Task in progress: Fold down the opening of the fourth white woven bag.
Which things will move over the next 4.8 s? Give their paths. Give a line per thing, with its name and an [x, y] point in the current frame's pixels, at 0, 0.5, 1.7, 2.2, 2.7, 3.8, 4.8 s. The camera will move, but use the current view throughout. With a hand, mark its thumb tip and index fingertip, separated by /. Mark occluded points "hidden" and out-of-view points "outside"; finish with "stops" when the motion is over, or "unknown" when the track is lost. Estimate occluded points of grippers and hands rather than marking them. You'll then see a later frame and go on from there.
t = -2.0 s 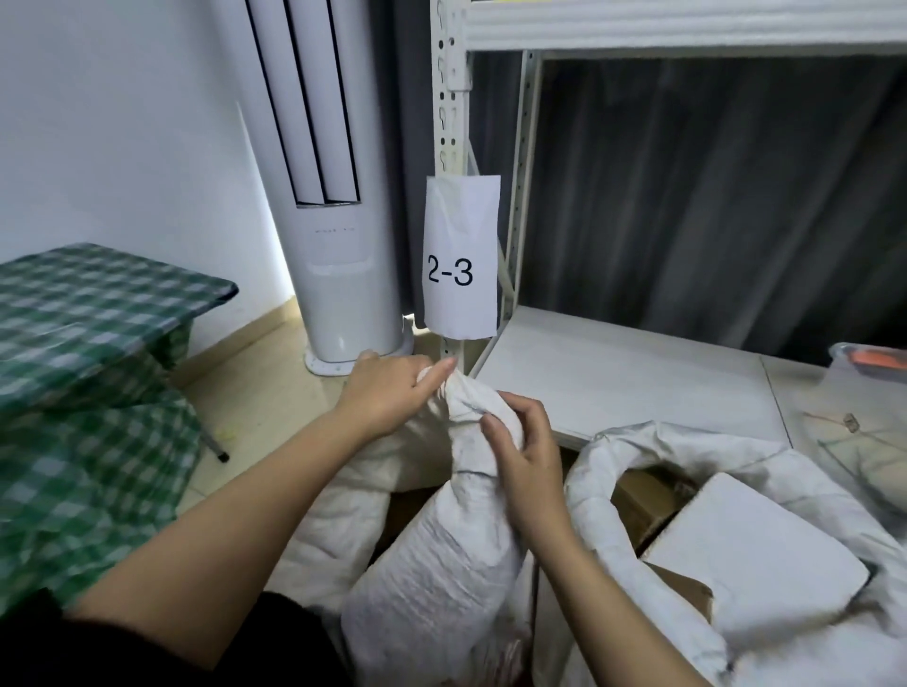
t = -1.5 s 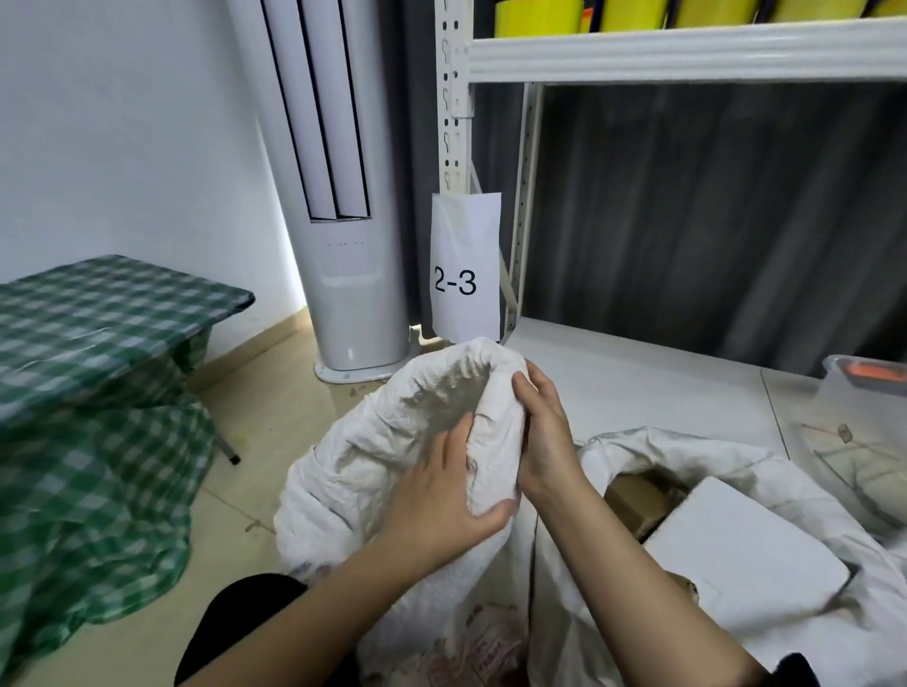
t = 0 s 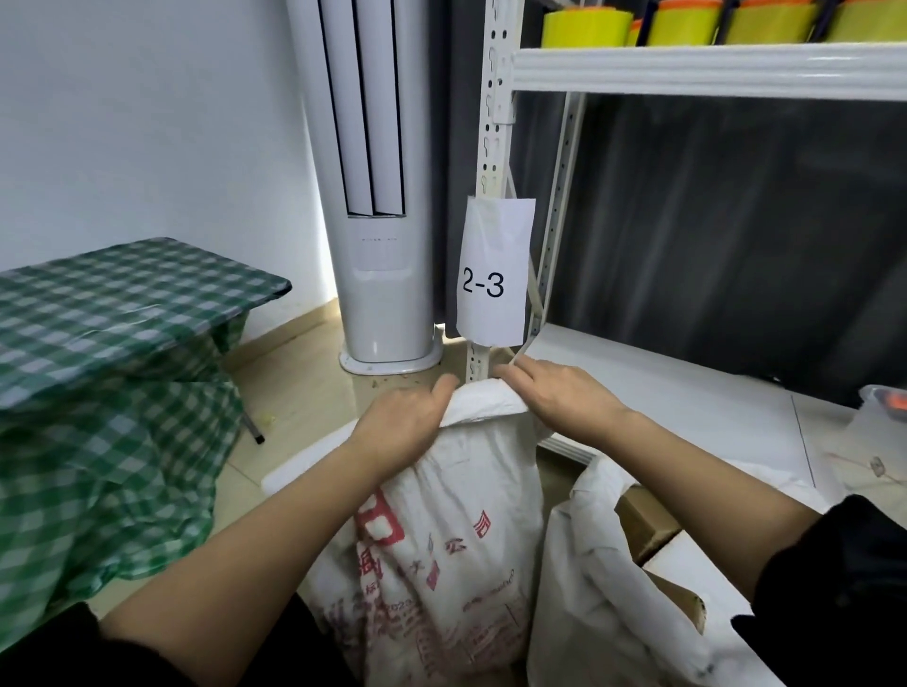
white woven bag with red print: [432, 538] [433, 554] [444, 537] [442, 541] [440, 528] [452, 513] [426, 522]
left hand: [424, 426]/[443, 392] [437, 419]/[444, 399] [432, 449]/[445, 428] [438, 492]/[427, 464] [357, 467]/[383, 423] [374, 479]/[353, 437] [317, 487]/[340, 476]
right hand: [533, 401]/[499, 371] [510, 413]/[490, 387] [493, 444]/[500, 409] [475, 456]/[456, 453] [538, 445]/[476, 416] [434, 455]/[428, 442] [345, 461]/[359, 447]

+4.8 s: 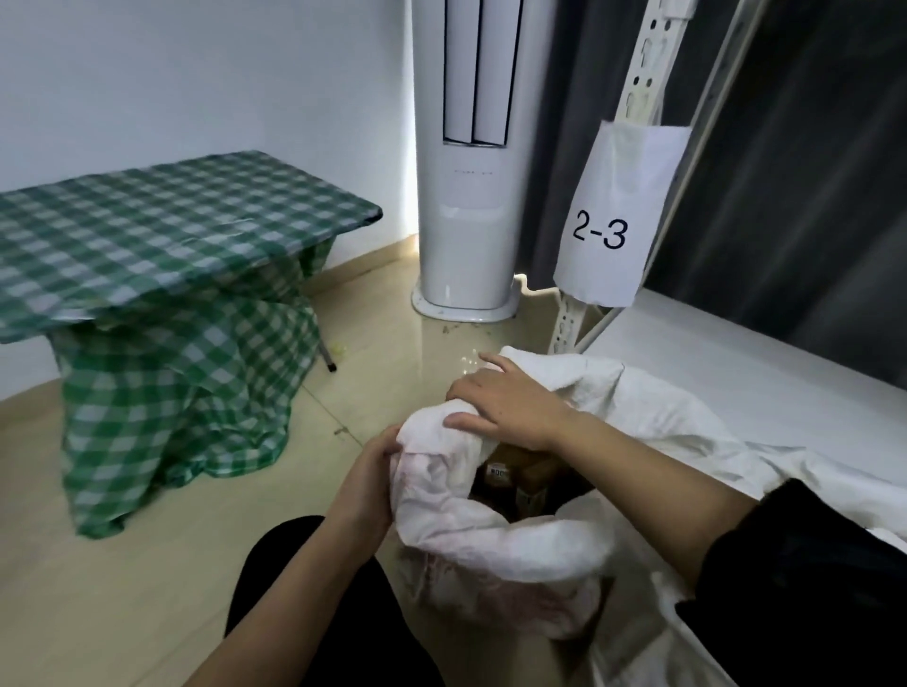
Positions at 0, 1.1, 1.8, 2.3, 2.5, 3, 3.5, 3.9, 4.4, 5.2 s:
white woven bag with red print: [524, 496] [526, 495] [515, 494] [502, 487] [504, 489] [497, 487] [498, 486] [511, 478] [511, 485] [516, 478]
left hand: [410, 436]/[432, 428] [426, 393]/[420, 387] [461, 379]/[452, 359] [457, 375]/[453, 341] [488, 375]/[476, 352] [498, 377]/[498, 339] [518, 356]/[496, 362] [580, 379]/[556, 350] [583, 368]/[548, 355] [608, 404]/[594, 394]
right hand: [442, 414]/[453, 399] [439, 381]/[437, 365] [468, 364]/[469, 335] [502, 358]/[492, 362] [506, 349]/[502, 344] [534, 359]/[537, 375] [570, 385]/[565, 392] [588, 364]/[593, 344] [617, 397]/[620, 393] [617, 423]/[650, 393]

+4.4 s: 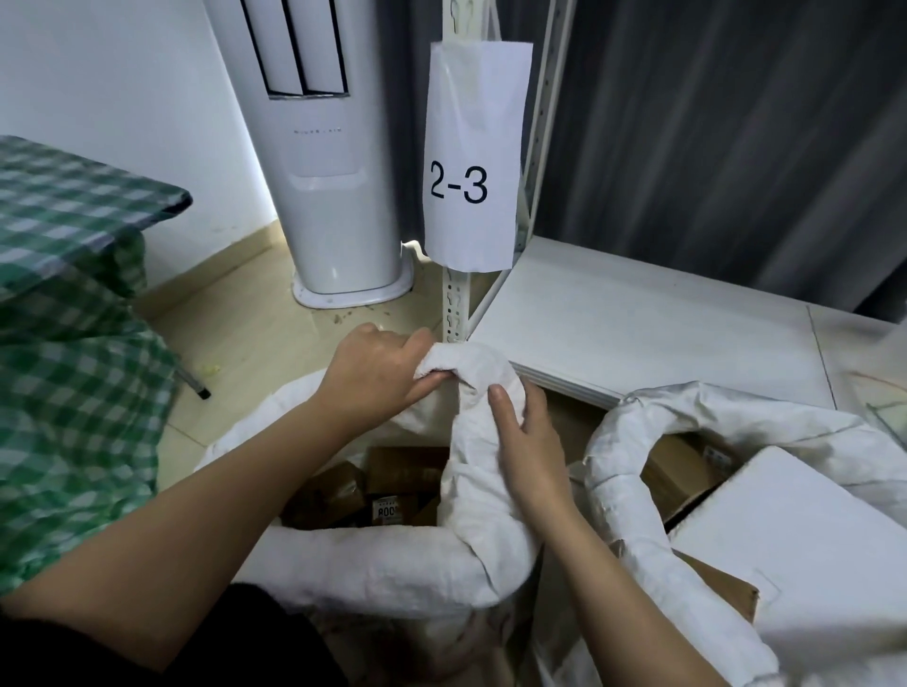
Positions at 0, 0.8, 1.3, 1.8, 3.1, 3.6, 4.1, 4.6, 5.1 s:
white woven bag with red print: [390, 524] [391, 519] [381, 509] [397, 518] [403, 533] [401, 519] [409, 517] [403, 503] [385, 519]
left hand: [451, 359]/[410, 350] [488, 395]/[475, 383] [536, 547]/[503, 443] [407, 523]/[427, 458] [376, 544]/[397, 534] [307, 504]/[266, 490] [308, 533]/[251, 489] [267, 486]/[236, 455] [240, 531]/[240, 466]
right hand: [497, 384]/[504, 374] [495, 423]/[531, 374] [546, 395]/[524, 402] [554, 417]/[553, 399] [447, 529]/[421, 473] [447, 502]/[423, 483] [329, 546]/[334, 474] [340, 583]/[277, 528] [257, 446]/[236, 395]

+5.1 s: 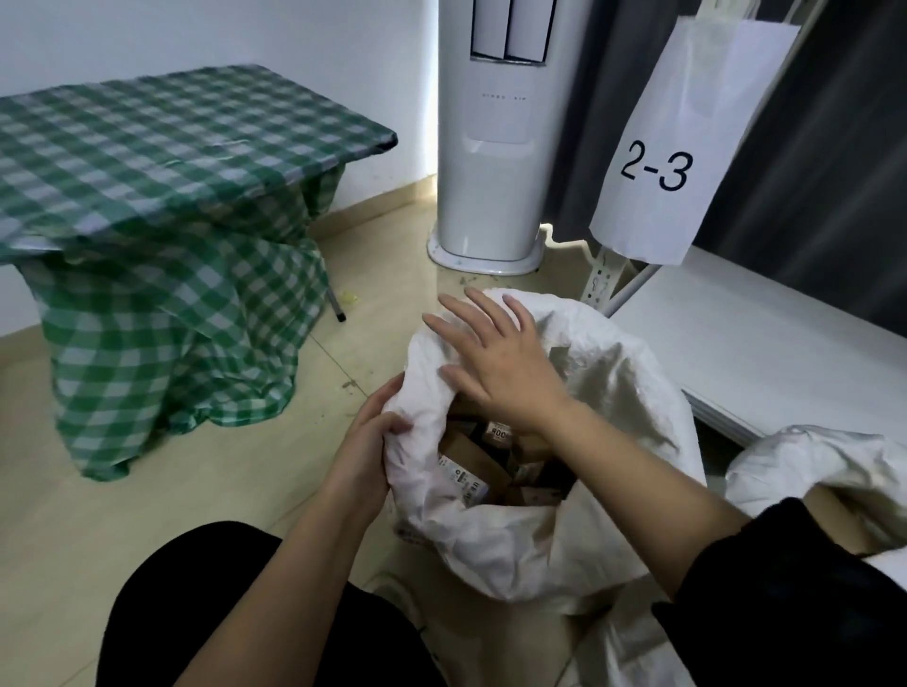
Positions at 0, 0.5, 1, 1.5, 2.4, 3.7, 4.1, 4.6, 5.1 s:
white woven bag with red print: [531, 460] [531, 469] [517, 472] [514, 464] [500, 465] [487, 459] [484, 461] [475, 463] [488, 449]
left hand: [408, 428]/[413, 377] [463, 413]/[423, 372] [418, 363]/[423, 365] [451, 335]/[447, 342] [476, 324]/[472, 325] [536, 331]/[513, 347] [577, 390]/[581, 357] [587, 362]/[580, 356] [597, 379]/[597, 381]
right hand: [442, 363]/[433, 315] [437, 332]/[455, 356] [471, 332]/[471, 347] [511, 362]/[509, 328] [542, 347]/[535, 351] [563, 394]/[583, 360] [594, 377]/[579, 369] [612, 423]/[617, 396] [596, 409]/[637, 396]

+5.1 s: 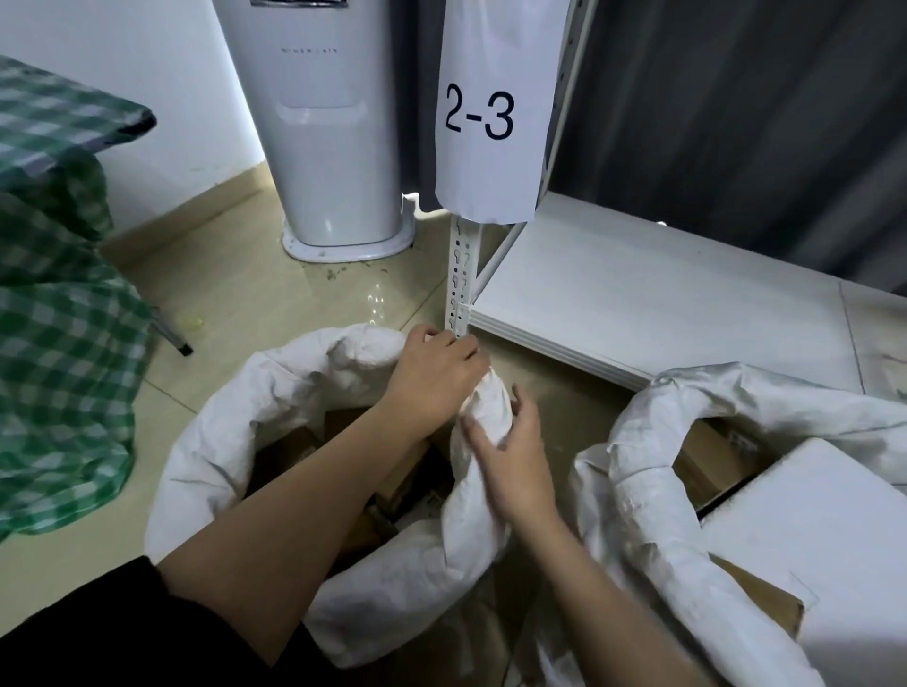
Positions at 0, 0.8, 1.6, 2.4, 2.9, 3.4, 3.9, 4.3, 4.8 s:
white woven bag with red print: [347, 496] [358, 480] [370, 471] [365, 468] [374, 473] [385, 489] [407, 418] [400, 411] [409, 420]
left hand: [459, 376]/[462, 376] [449, 358]/[445, 317] [277, 565]/[253, 496] [280, 483]/[262, 419] [243, 485]/[260, 462] [332, 406]/[340, 350] [294, 329]/[317, 311] [389, 482]/[395, 429] [375, 491]/[372, 461]
right hand: [463, 413]/[508, 381] [517, 410]/[527, 381] [482, 473]/[487, 398] [458, 407]/[465, 363] [494, 423]/[479, 378] [426, 385]/[419, 335] [489, 291]/[484, 281] [459, 416]/[432, 392] [535, 401]/[519, 384]

